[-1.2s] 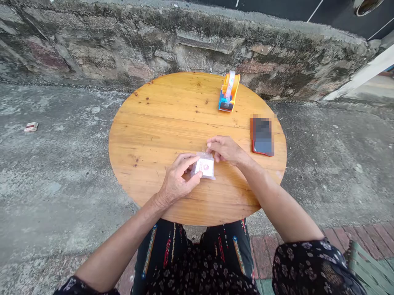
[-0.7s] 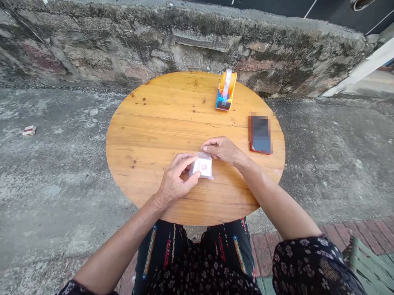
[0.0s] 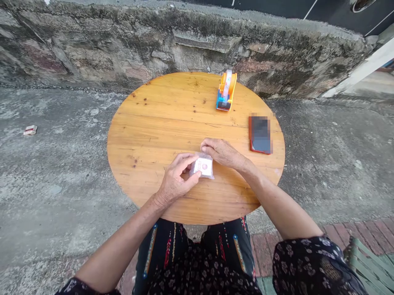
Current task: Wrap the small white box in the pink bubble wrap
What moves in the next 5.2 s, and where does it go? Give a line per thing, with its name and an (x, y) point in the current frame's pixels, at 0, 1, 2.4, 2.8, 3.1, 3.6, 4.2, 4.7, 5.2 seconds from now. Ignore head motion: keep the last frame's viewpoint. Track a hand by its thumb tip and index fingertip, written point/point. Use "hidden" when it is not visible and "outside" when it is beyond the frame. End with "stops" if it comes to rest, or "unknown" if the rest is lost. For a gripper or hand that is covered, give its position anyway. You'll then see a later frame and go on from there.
right hand: (204, 148)/(203, 153) (207, 153)/(205, 159) (207, 162)/(201, 163) (207, 163)/(200, 162) (209, 164)/(204, 166) (227, 168)/(216, 164) (214, 176)/(217, 154) (206, 175)/(203, 154) (208, 174)/(203, 161)

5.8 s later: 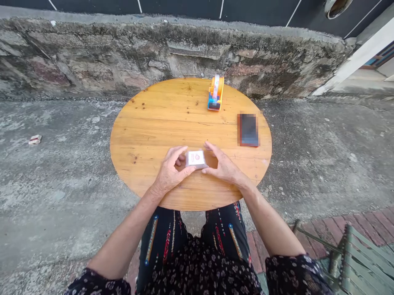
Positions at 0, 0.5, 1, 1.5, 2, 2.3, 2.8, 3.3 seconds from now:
left hand: (193, 167)/(189, 148) (193, 168)/(190, 151) (186, 166)/(187, 162) (185, 167)/(188, 162) (187, 167)/(190, 163) (183, 167)/(181, 150) (187, 165)/(190, 154) (187, 164)/(190, 150)
right hand: (203, 170)/(205, 141) (201, 168)/(200, 147) (208, 166)/(207, 166) (208, 166)/(205, 161) (205, 165)/(202, 160) (207, 166)/(209, 149) (206, 166)/(203, 152) (209, 164)/(202, 147)

